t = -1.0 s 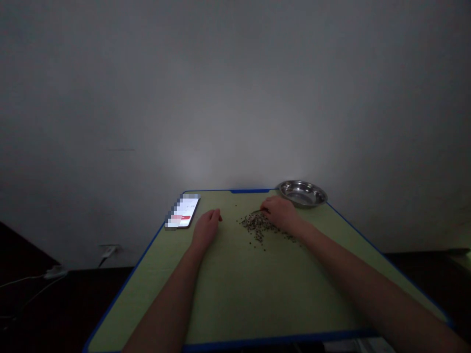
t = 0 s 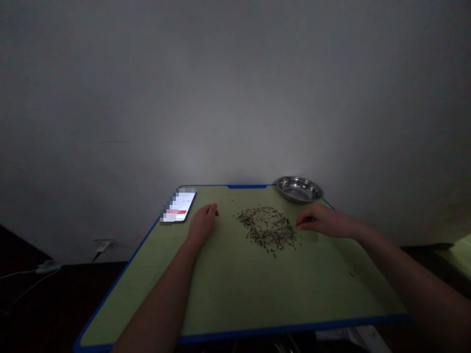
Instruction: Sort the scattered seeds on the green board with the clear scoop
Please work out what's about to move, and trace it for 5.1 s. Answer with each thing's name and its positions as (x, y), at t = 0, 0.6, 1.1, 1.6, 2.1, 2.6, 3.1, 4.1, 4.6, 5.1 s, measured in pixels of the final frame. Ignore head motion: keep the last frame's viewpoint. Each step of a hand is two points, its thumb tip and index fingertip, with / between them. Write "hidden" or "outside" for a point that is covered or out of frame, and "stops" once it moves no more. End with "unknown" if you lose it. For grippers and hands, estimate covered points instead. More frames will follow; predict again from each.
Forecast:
clear semicircular plastic scoop: (302, 229) (316, 245) (303, 252) (302, 255) (297, 254) (284, 252) (286, 248) (305, 262) (299, 261) (274, 260)
right hand: (299, 227)/(299, 231) (310, 236)/(311, 239) (296, 243)/(298, 246) (295, 243)/(297, 246) (290, 241)/(291, 245) (280, 243)/(279, 245) (282, 240)/(281, 244) (298, 251)/(299, 256) (293, 248)/(294, 254) (268, 249)/(268, 253)

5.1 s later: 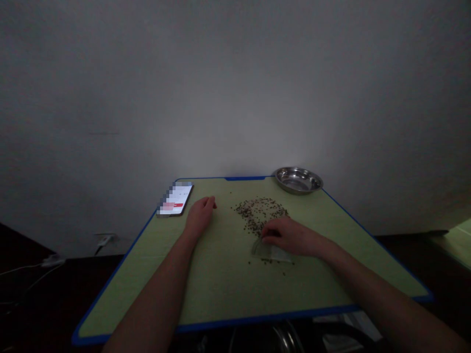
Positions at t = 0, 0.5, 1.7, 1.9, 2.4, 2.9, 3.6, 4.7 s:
clear semicircular plastic scoop: (271, 251) (265, 262) (299, 262) (286, 264) (265, 261) (268, 282) (291, 276) (276, 300)
right hand: (265, 240)/(265, 244) (259, 252)/(257, 255) (293, 248)/(294, 253) (281, 251)/(282, 255) (259, 252)/(258, 253) (260, 271)/(257, 273) (281, 261)/(282, 266) (265, 286)/(263, 289)

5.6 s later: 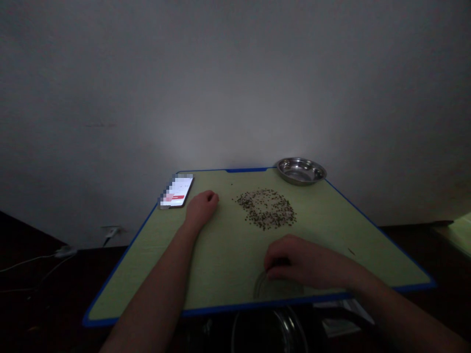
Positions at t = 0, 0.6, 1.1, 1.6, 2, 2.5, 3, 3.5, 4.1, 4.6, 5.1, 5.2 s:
clear semicircular plastic scoop: (277, 286) (281, 178) (292, 190) (294, 196) (292, 207) (269, 203) (281, 193) (300, 236) (259, 207) (227, 183) (229, 188) (231, 185)
pile of mixed seeds: (266, 208) (266, 208) (266, 208) (266, 208) (265, 208) (261, 209) (259, 210) (259, 210) (254, 207) (249, 207) stops
left hand: (216, 196)/(216, 203) (215, 195)/(215, 203) (214, 195)/(214, 203) (213, 195)/(213, 204) (214, 195)/(214, 203) (214, 196)/(214, 204) (213, 195)/(214, 203) (213, 196)/(214, 203) (213, 196)/(214, 204) (206, 192)/(210, 199) stops
right hand: (270, 277)/(268, 280) (285, 173)/(287, 173) (292, 185)/(290, 181) (297, 195)/(291, 187) (294, 204)/(288, 197) (271, 200)/(267, 193) (283, 191)/(278, 187) (301, 229)/(295, 232) (256, 199)/(251, 200) (232, 180)/(230, 182) (236, 184)/(232, 186) (237, 181)/(234, 183)

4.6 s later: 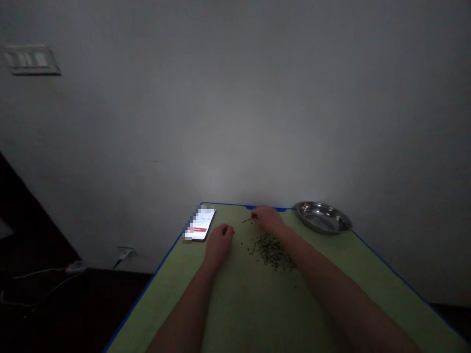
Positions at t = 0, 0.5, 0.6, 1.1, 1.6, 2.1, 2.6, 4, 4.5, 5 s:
clear semicircular plastic scoop: (249, 220) (252, 225) (254, 222) (257, 219) (246, 228) (241, 243) (248, 264) (321, 259) (337, 278) (315, 283)
pile of mixed seeds: (273, 251) (273, 251) (273, 251) (273, 251) (273, 251) (269, 252) (273, 257) (282, 249) stops
right hand: (255, 217)/(252, 219) (259, 223)/(255, 224) (260, 220)/(257, 220) (259, 217)/(256, 216) (248, 223)/(244, 223) (239, 239)/(234, 238) (246, 257)/(238, 259) (317, 254)/(314, 255) (331, 269)/(324, 271) (312, 272)/(309, 277)

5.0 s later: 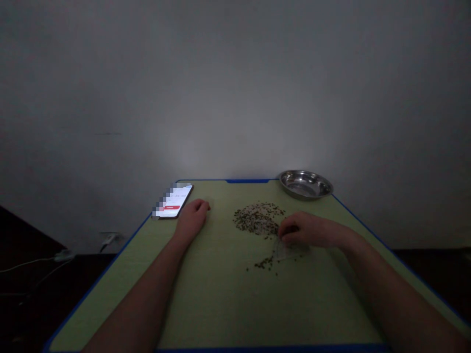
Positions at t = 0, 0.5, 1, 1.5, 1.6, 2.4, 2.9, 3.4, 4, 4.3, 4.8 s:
clear semicircular plastic scoop: (288, 249) (291, 242) (282, 235) (275, 235) (279, 239) (284, 249) (278, 243) (279, 256) (275, 254) (275, 254) (273, 249)
right hand: (286, 240)/(283, 244) (287, 236)/(287, 240) (280, 231)/(278, 234) (273, 231)/(271, 235) (278, 234)/(277, 238) (281, 238)/(282, 243) (278, 238)/(277, 241) (276, 246)/(276, 251) (275, 246)/(276, 250) (275, 247)/(275, 251) (273, 243)/(273, 247)

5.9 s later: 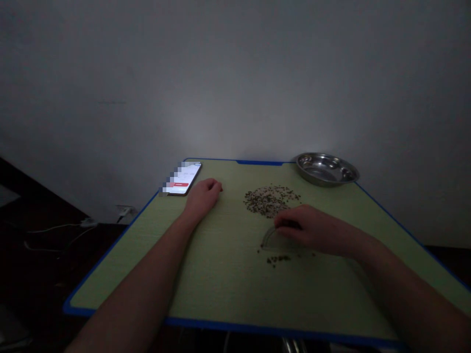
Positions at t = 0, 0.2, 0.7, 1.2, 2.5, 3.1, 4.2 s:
clear semicircular plastic scoop: (280, 239) (283, 236) (280, 237) (280, 223) (303, 215) (301, 250) (300, 232)
right hand: (281, 232)/(281, 236) (285, 229)/(285, 233) (280, 229)/(281, 233) (282, 219)/(280, 222) (296, 206)/(296, 211) (298, 241)/(297, 247) (299, 226)/(298, 231)

